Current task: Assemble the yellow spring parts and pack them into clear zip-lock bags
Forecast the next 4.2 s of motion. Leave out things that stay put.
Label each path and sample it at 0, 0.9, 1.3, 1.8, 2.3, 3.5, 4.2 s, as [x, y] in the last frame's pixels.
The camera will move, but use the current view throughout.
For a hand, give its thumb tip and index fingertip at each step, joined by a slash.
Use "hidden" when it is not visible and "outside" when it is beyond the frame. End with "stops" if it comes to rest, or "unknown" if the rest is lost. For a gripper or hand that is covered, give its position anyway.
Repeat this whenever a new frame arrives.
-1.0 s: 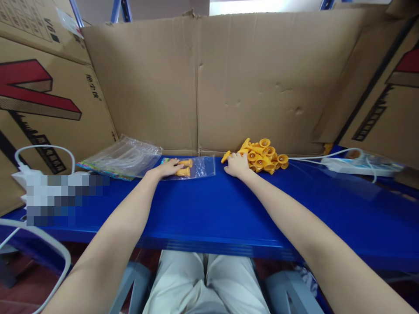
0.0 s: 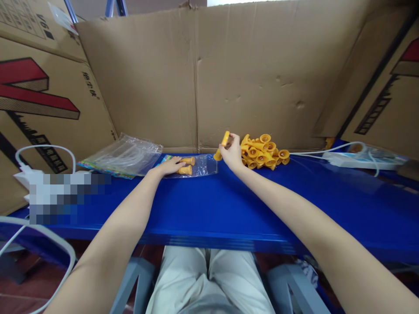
yellow plastic spring part: [223, 146] [204, 163] [208, 161] [209, 161] [203, 164] [197, 163] [198, 163]
left hand: [186, 162]/[182, 158] [186, 163]/[182, 158] [188, 163]/[185, 160] [189, 164]/[188, 164] [188, 161]/[187, 167] [190, 164]/[190, 158] [190, 164]/[190, 158]
right hand: [222, 144]/[228, 133] [212, 165]/[213, 164] [216, 164]/[216, 163] [217, 163]/[217, 162] [211, 165]/[211, 164] [197, 171]/[192, 170] [199, 173]/[190, 168]

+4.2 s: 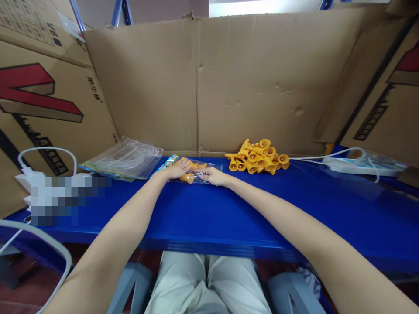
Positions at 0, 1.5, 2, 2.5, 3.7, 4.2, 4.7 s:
yellow plastic spring part: [236, 166] [236, 165] [222, 163] [211, 170] [208, 170] [197, 174] [195, 173]
right hand: [199, 176]/[191, 171] [221, 167]/[223, 164] [222, 166]/[214, 161] [207, 173]/[206, 166] [209, 172]/[208, 171] [205, 168]/[202, 169] [204, 172]/[198, 170]

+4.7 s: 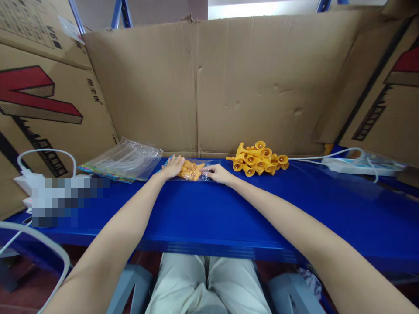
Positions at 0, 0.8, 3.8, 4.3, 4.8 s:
yellow plastic spring part: [240, 166] [239, 165] [202, 173] stops
left hand: [183, 157]/[181, 155] [180, 159]/[177, 157] [185, 159]/[185, 154] [185, 154]/[194, 160] unknown
right hand: [204, 173]/[198, 171] [231, 165]/[230, 164] [209, 167]/[209, 165] [206, 171]/[207, 167] [207, 174]/[206, 167]

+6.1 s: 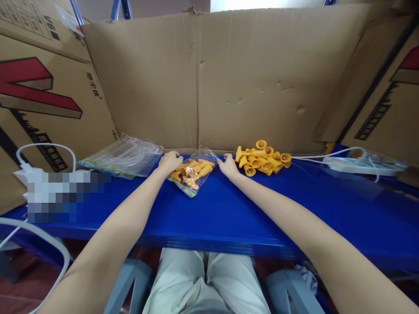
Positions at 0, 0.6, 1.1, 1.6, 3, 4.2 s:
clear zip-lock bag of yellow parts: [192, 173] [202, 180] [201, 182] [201, 183] [195, 182] [255, 133]
left hand: [180, 157]/[180, 156] [190, 161]/[189, 165] [187, 159]/[187, 159] [185, 164]/[183, 161] [180, 164]/[183, 168] [177, 152]/[182, 153]
right hand: [218, 160]/[222, 154] [215, 158]/[216, 159] [218, 161]/[218, 161] [216, 164]/[215, 161] [210, 169]/[212, 166] [268, 130]/[268, 129]

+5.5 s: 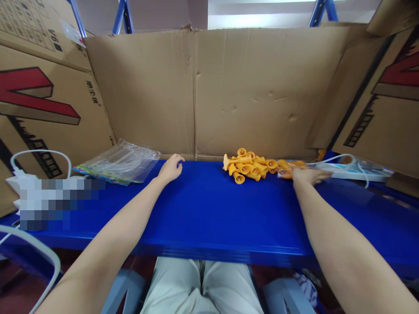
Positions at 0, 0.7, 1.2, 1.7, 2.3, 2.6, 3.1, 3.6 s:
clear zip-lock bag with colorful header: [123, 161] [123, 161] [125, 161] [135, 163] [160, 166] [177, 167] [174, 168] [174, 169]
yellow plastic spring part: hidden [234, 161] [234, 161] [234, 160] [234, 161] [232, 158] [206, 158] [203, 173]
left hand: [180, 164]/[185, 163] [182, 170]/[186, 169] [168, 170]/[159, 166] [164, 173]/[164, 168] [168, 175]/[177, 167] [174, 174]/[185, 169] [186, 173]/[182, 168] [184, 172]/[185, 171]

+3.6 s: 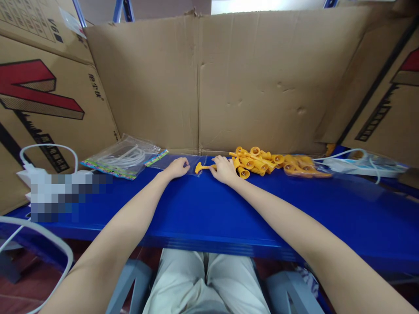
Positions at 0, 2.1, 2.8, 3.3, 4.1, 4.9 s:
clear zip-lock bag with colorful header: [178, 163] [200, 170] [193, 166] [186, 164] [189, 165] [199, 170]
yellow plastic spring part: [206, 167] [191, 169] [183, 169] [179, 169] [180, 169] [187, 172]
yellow plastic spring part: hidden hidden [244, 158] [242, 156] [214, 163] [209, 168]
right hand: [210, 166]/[212, 162] [199, 176]/[196, 168] [210, 169]/[202, 165] [238, 160]/[239, 154] [220, 164]/[218, 163] [215, 174]/[216, 173]

